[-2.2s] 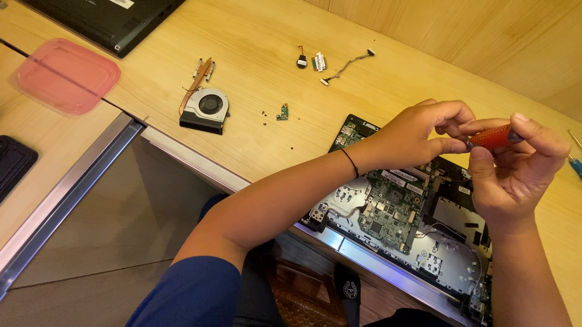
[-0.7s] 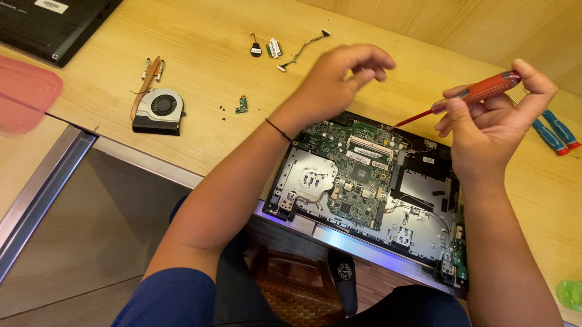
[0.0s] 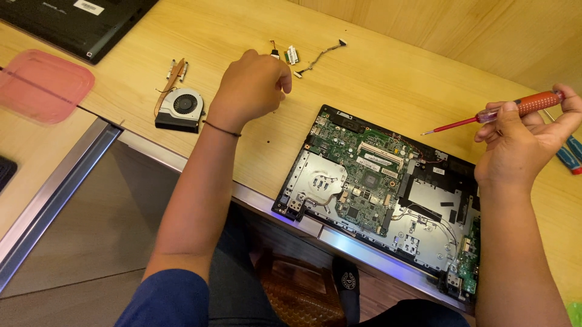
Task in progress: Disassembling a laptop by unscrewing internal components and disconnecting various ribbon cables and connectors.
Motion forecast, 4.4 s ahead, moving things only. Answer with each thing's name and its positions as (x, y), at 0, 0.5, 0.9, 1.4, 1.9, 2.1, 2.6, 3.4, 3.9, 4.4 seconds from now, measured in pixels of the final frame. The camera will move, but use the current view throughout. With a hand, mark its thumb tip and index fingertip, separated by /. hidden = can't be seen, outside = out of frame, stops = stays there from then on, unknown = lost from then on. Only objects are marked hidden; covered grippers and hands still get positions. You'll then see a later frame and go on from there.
red screwdriver: (493, 114) (495, 113) (487, 117) (481, 121) (478, 122) (477, 123) (477, 122) (476, 122) (477, 121) (492, 110)
tiny black screw: (268, 142) (268, 142) (308, 122) (373, 90) (366, 115) (364, 116) (336, 103) (330, 115) stops
left hand: (265, 92)/(282, 94) (261, 136)/(266, 137) (270, 142)/(268, 146) (369, 88)/(372, 83) (364, 113)/(371, 112) (364, 114)/(369, 113) (333, 102)/(337, 103) (328, 113)/(328, 114) (325, 118)/(331, 114) (326, 119)/(325, 118)
right hand: (506, 106)/(553, 91) (510, 105)/(554, 90) (500, 109)/(546, 92) (488, 108)/(541, 78) (482, 108)/(528, 82) (484, 109)/(530, 82) (486, 109)/(530, 83) (487, 110)/(530, 82) (488, 110)/(533, 81) (507, 95)/(567, 70)

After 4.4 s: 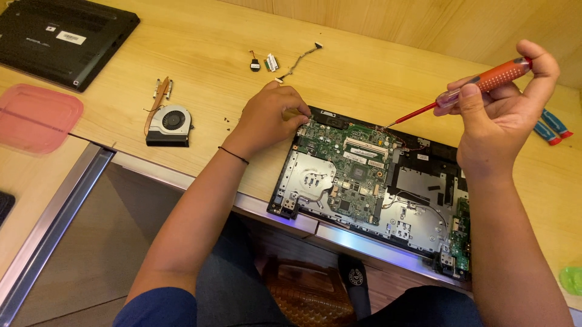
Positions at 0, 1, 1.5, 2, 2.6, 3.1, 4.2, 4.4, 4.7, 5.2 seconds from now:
red screwdriver: (457, 95) (338, 83) (313, 81) (311, 73) (318, 77) (315, 83) (319, 78) (310, 81) (315, 76) (354, 70)
left hand: (308, 120)/(307, 119) (303, 118)/(304, 119) (303, 119)/(301, 119) (310, 88)/(322, 89) (318, 92)/(315, 82) (316, 94)/(310, 89) (319, 96)/(322, 73) (279, 78)/(282, 57) (215, 118)/(219, 108) (221, 122)/(224, 122)
right hand: (468, 80)/(516, 52) (340, 76)/(359, 46) (321, 78)/(320, 40) (303, 78)/(289, 23) (315, 80)/(307, 47) (298, 77)/(305, 65) (313, 83)/(294, 50) (314, 78)/(300, 47) (310, 80)/(311, 37) (357, 62)/(380, 32)

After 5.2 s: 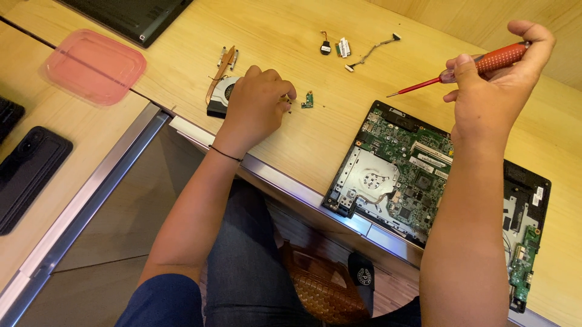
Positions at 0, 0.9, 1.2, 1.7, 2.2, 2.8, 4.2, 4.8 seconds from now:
red screwdriver: (458, 71) (463, 69) (465, 70) (465, 71) (461, 72) (461, 72) (419, 92) (409, 96)
left hand: (287, 104)/(290, 104) (307, 104)/(309, 103) (354, 138)/(357, 141) (360, 133)/(352, 143) (349, 143)/(354, 150) (351, 145)/(353, 152) (356, 147)/(361, 147) (352, 145)/(358, 145)
right hand: (465, 62)/(507, 33) (474, 61)/(517, 31) (478, 61)/(524, 32) (478, 61)/(523, 31) (474, 61)/(522, 29) (472, 62)/(521, 33) (408, 94)/(437, 53) (400, 100)/(420, 57)

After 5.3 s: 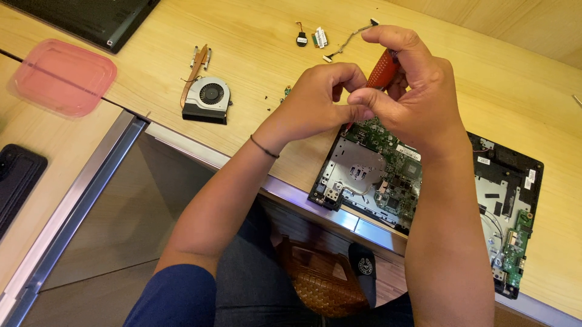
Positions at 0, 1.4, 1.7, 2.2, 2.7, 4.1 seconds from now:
red screwdriver: (375, 86) (366, 99) (364, 97) (363, 99) (366, 99) (568, 102)
left hand: (372, 114)/(362, 102) (358, 100)/(354, 103) (361, 113)/(358, 107) (353, 110)/(359, 112) (303, 86)/(316, 56) (384, 152)/(382, 155)
right hand: (347, 94)/(367, 41) (365, 98)/(340, 66) (355, 92)/(341, 57) (363, 90)/(350, 58) (362, 84)/(353, 70) outside

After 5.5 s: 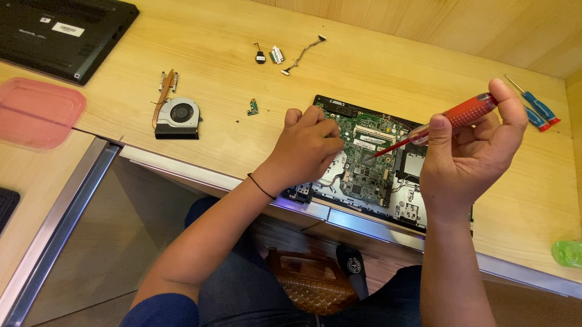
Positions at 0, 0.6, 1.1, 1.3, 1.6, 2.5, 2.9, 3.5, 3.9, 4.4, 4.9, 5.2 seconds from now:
red screwdriver: (431, 128) (389, 132) (399, 149) (402, 148) (407, 152) (406, 150) (408, 153) (409, 150) (408, 152) (406, 151) (416, 148) (421, 149)
left hand: (332, 144)/(331, 154) (334, 147)/(340, 148) (338, 143)/(338, 152) (333, 140)/(332, 151) (340, 136)/(338, 138) (337, 128)/(337, 130) (337, 131)/(337, 133) (338, 134)/(336, 137) (339, 135)/(337, 139) (340, 136)/(337, 139) (337, 160)/(338, 164) (338, 161)/(337, 164)
right hand: (439, 112)/(494, 88) (396, 126)/(430, 107) (410, 146)/(449, 138) (414, 146)/(456, 139) (424, 151)/(463, 158) (422, 152)/(463, 159) (424, 155)/(466, 160) (421, 153)/(475, 136) (420, 154)/(466, 141) (417, 150)/(461, 140) (432, 143)/(469, 141) (436, 142)/(472, 143)

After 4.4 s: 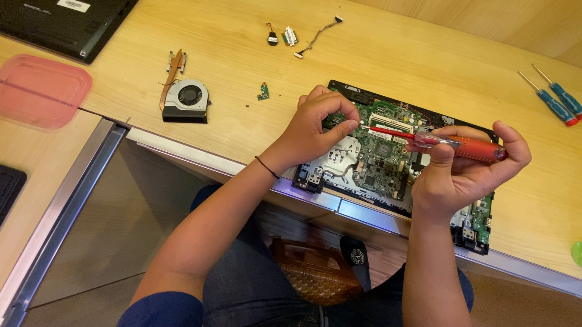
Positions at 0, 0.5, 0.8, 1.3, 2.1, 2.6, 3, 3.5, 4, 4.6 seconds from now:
red screwdriver: (431, 141) (441, 138) (446, 139) (450, 139) (457, 140) (446, 141) (424, 138) (416, 135) (413, 137) (408, 127)
left hand: (357, 123)/(354, 126) (351, 149)/(353, 152) (353, 150)/(351, 153) (358, 142)/(348, 148) (351, 125)/(350, 133) (357, 134)/(357, 134) stops
right hand: (444, 140)/(495, 130) (459, 132)/(502, 131) (464, 132)/(505, 134) (470, 132)/(510, 135) (480, 132)/(517, 137) (460, 132)/(507, 127) (433, 131)/(477, 117) (423, 131)/(465, 117) (421, 131)/(461, 121) (408, 120)/(447, 101)

